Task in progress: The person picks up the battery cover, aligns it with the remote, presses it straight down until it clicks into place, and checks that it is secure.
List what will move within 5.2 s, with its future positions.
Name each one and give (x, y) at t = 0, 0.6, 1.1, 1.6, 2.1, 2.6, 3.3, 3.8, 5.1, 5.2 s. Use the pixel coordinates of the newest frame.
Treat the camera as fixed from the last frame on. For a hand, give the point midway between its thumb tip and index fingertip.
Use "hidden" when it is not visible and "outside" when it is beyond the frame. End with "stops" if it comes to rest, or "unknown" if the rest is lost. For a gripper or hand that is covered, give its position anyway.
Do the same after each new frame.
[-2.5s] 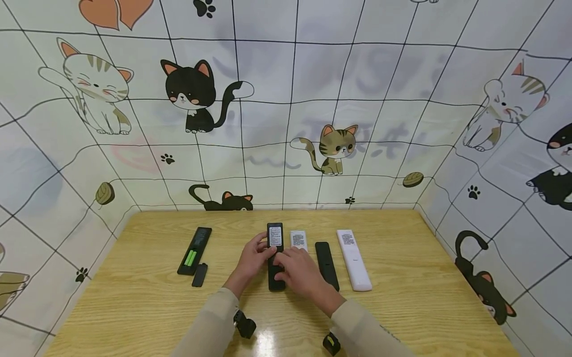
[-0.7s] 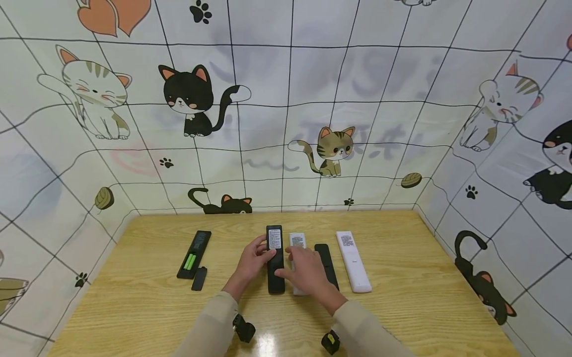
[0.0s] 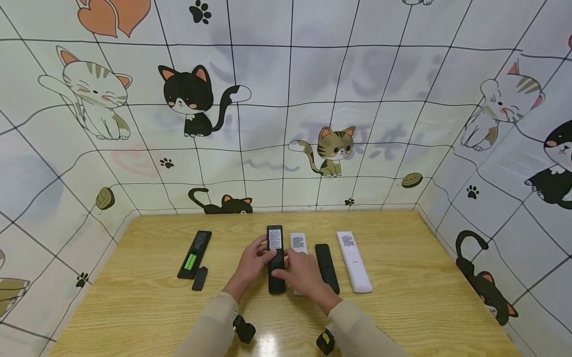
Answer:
left hand: (276, 242) (276, 242) (275, 242) (275, 241) (276, 242) (275, 243) (274, 241) (273, 243) (280, 253) (280, 253)
right hand: (281, 264) (281, 266) (281, 268) (281, 265) (281, 265) (280, 267) (280, 266) (286, 259) (299, 260) (299, 260)

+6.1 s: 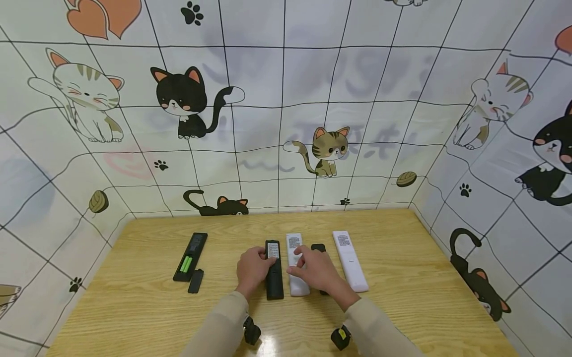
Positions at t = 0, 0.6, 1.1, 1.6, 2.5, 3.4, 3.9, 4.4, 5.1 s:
left hand: (273, 255) (271, 254) (255, 249) (233, 245) (186, 248) (192, 248) (193, 248) (192, 248) (189, 241)
right hand: (295, 261) (293, 262) (285, 264) (271, 267) (227, 280) (201, 279) (200, 278) (200, 281) (209, 272)

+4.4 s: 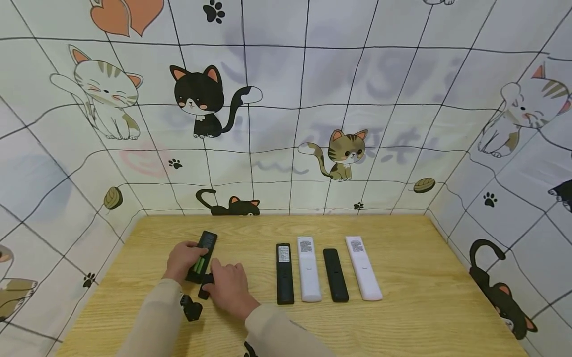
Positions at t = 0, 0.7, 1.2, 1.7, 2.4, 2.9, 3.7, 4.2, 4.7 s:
black remote with green batteries: (202, 257) (199, 252) (217, 255) (242, 267) (258, 279) stops
small black battery cover: (206, 288) (217, 280) (236, 277) (260, 279) (275, 287) (277, 288) (266, 291) stops
left hand: (204, 248) (201, 241) (220, 242) (244, 253) (261, 265) stops
right hand: (211, 282) (221, 273) (239, 271) (263, 272) (275, 277) (277, 282) (267, 284) (264, 284) (263, 287)

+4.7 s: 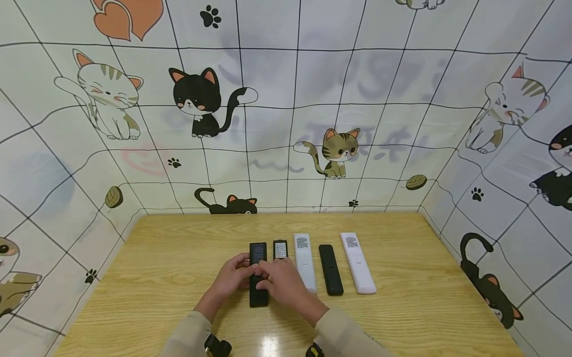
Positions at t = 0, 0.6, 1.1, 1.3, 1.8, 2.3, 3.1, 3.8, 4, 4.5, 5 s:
right hand: (260, 281) (260, 281) (260, 281) (260, 281) (267, 270) (263, 275) stops

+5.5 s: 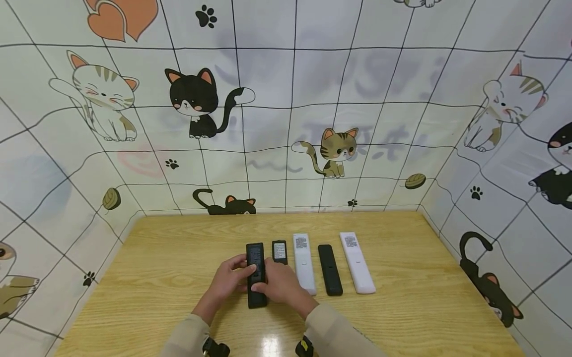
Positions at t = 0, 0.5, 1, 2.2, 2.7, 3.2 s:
right hand: (261, 278) (261, 277) (261, 277) (284, 267) (292, 270) (293, 270)

